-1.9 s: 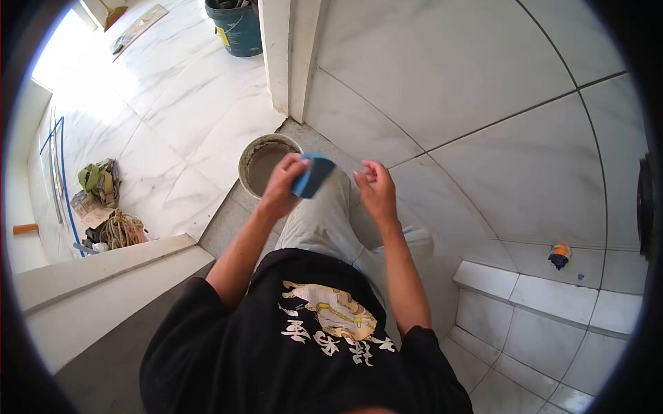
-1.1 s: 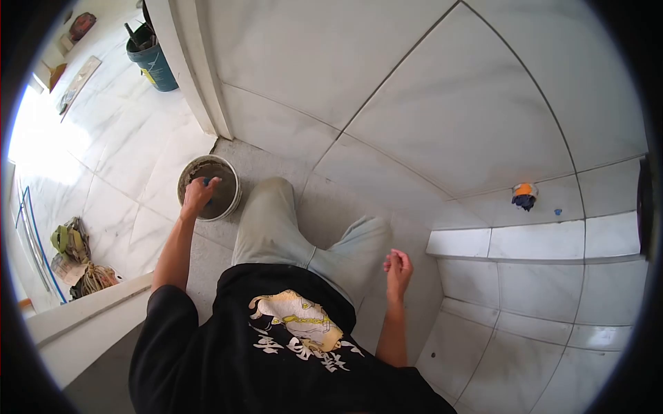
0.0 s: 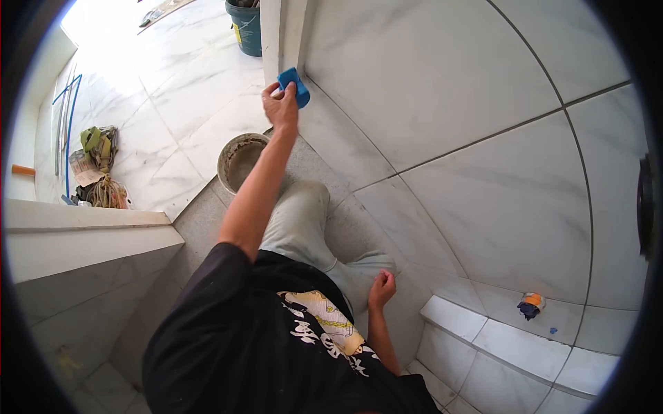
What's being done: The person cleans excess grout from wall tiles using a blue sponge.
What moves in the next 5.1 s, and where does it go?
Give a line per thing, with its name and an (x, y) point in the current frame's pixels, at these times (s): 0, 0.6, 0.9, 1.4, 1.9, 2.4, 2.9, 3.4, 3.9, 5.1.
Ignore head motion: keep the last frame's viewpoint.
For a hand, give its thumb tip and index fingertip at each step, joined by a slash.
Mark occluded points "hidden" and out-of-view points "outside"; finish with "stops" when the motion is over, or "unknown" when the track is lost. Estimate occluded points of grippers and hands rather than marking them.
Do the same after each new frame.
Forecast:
blue sponge: (293, 88) (301, 105) (363, 140) (406, 208) (350, 139) (366, 146) (405, 159) (345, 194) (350, 197) (396, 189)
left hand: (291, 85)/(278, 82) (298, 105)/(292, 95) (354, 148)/(354, 137) (391, 212)/(403, 212) (350, 141)/(342, 131) (365, 144)/(354, 138) (402, 167)/(405, 155) (345, 191)/(339, 188) (344, 195)/(343, 192) (391, 178)/(387, 179)

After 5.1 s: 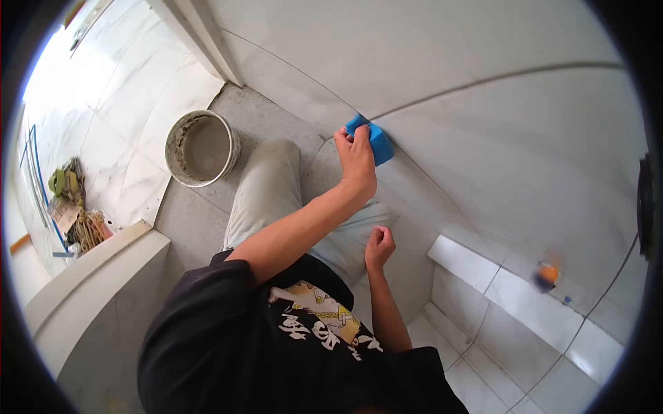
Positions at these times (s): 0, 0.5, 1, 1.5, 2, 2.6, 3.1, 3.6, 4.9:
blue sponge: (371, 140) (321, 137) (334, 152) (373, 128) (387, 105) hidden (599, 71) (411, 247) (421, 212)
left hand: (361, 127)/(357, 129) (315, 137)/(308, 143) (322, 145)/(320, 146) (358, 113)/(366, 110) (371, 89)/(400, 79) (270, 193)/(292, 171) (262, 216)/(266, 176) (270, 205)/(265, 161) (273, 207)/(271, 163)

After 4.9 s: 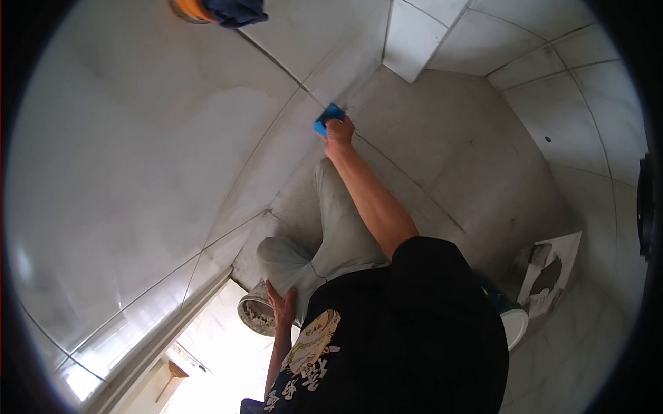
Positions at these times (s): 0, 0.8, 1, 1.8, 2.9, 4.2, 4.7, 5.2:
blue sponge: (328, 119) (306, 88) (345, 89) (326, 119) (355, 119) (322, 96) (262, 218) (163, 188)
right hand: (325, 119)/(329, 112) (312, 90)/(317, 89) (340, 96)/(360, 71) (328, 122)/(325, 108) (357, 116)/(358, 117) (320, 98)/(327, 80) (274, 214)/(263, 196) (205, 195)/(163, 187)

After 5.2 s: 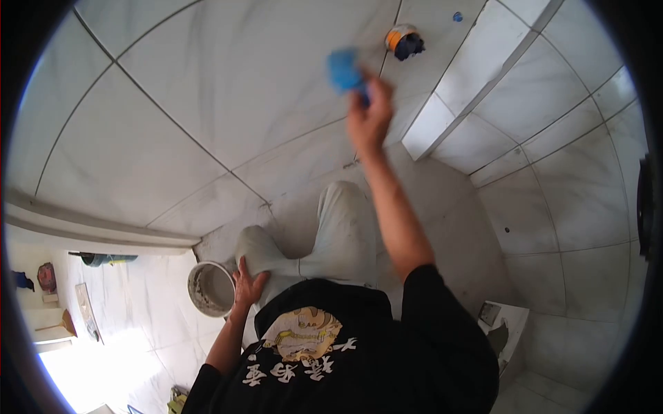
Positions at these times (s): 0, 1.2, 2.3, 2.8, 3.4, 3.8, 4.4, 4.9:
blue sponge: (347, 72) (357, 126) (417, 312) (421, 318) (425, 325) (495, 341) (493, 197) (505, 204)
small white bucket of murky water: (212, 289) (212, 289) (217, 288) (216, 289) (242, 253) (384, 237) (488, 204) (490, 220)
left hand: (267, 276)/(238, 258) (265, 273)/(238, 256) (224, 296)/(231, 296) (222, 308)/(228, 305) (235, 294)/(236, 284) (336, 307)/(337, 272) (477, 201)/(470, 187) (486, 208)/(471, 200)
right hand: (354, 92)/(357, 70) (355, 128)/(361, 123) (411, 305)/(417, 307) (401, 326)/(408, 321) (421, 316)/(422, 317) (501, 339)/(498, 325) (493, 189)/(496, 189) (472, 221)/(474, 220)

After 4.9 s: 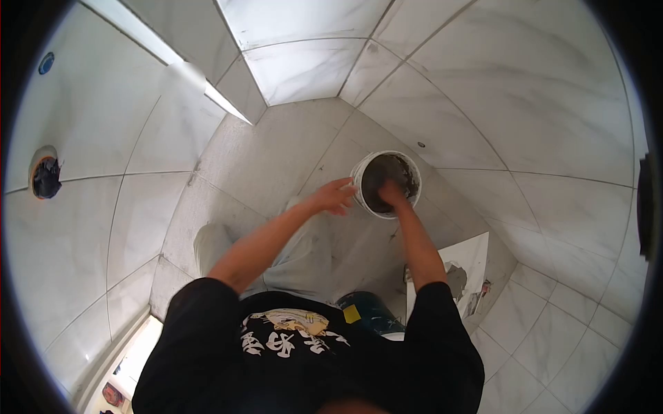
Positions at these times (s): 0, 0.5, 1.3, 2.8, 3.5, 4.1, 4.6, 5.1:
blue sponge: (387, 176) (395, 186) (232, 153) (224, 120) (212, 110) (185, 90) (168, 76) (177, 82)
left hand: (355, 192)/(350, 181) (201, 266)/(175, 249) (218, 217)/(195, 203) (216, 213)/(197, 199) (218, 215)/(200, 203) (218, 220)/(202, 205) stops
right hand: (372, 187)/(378, 183) (393, 172)/(392, 174) (229, 146)/(239, 145) (222, 121)/(227, 119) (208, 116)/(211, 102) (185, 104)/(187, 81) (165, 95)/(167, 71) (176, 98)/(176, 74)

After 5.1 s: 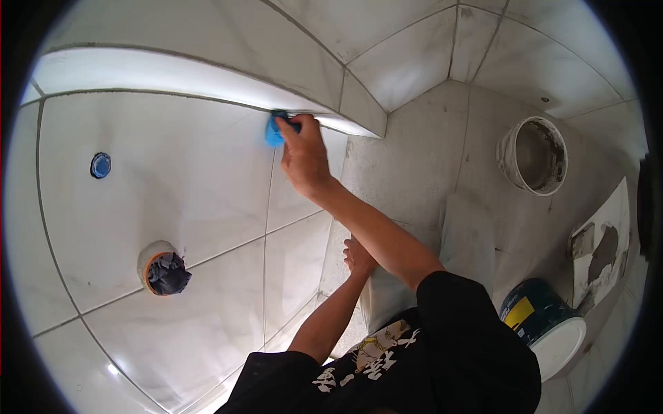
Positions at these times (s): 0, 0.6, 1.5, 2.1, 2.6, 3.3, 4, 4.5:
blue sponge: (279, 128) (265, 130) (311, 214) (117, 57) (56, 117) (242, 146) (20, 191) (36, 160)
left hand: (378, 248)/(355, 238) (390, 251)/(371, 236) (376, 240)/(354, 235) (369, 242)/(350, 239) stops
right hand: (287, 146)/(272, 121) (262, 135)/(274, 122) (312, 218)/(311, 200) (149, 74)/(116, 61) (66, 111)/(59, 119) (248, 137)/(236, 143) (34, 184)/(31, 195) (48, 150)/(29, 169)

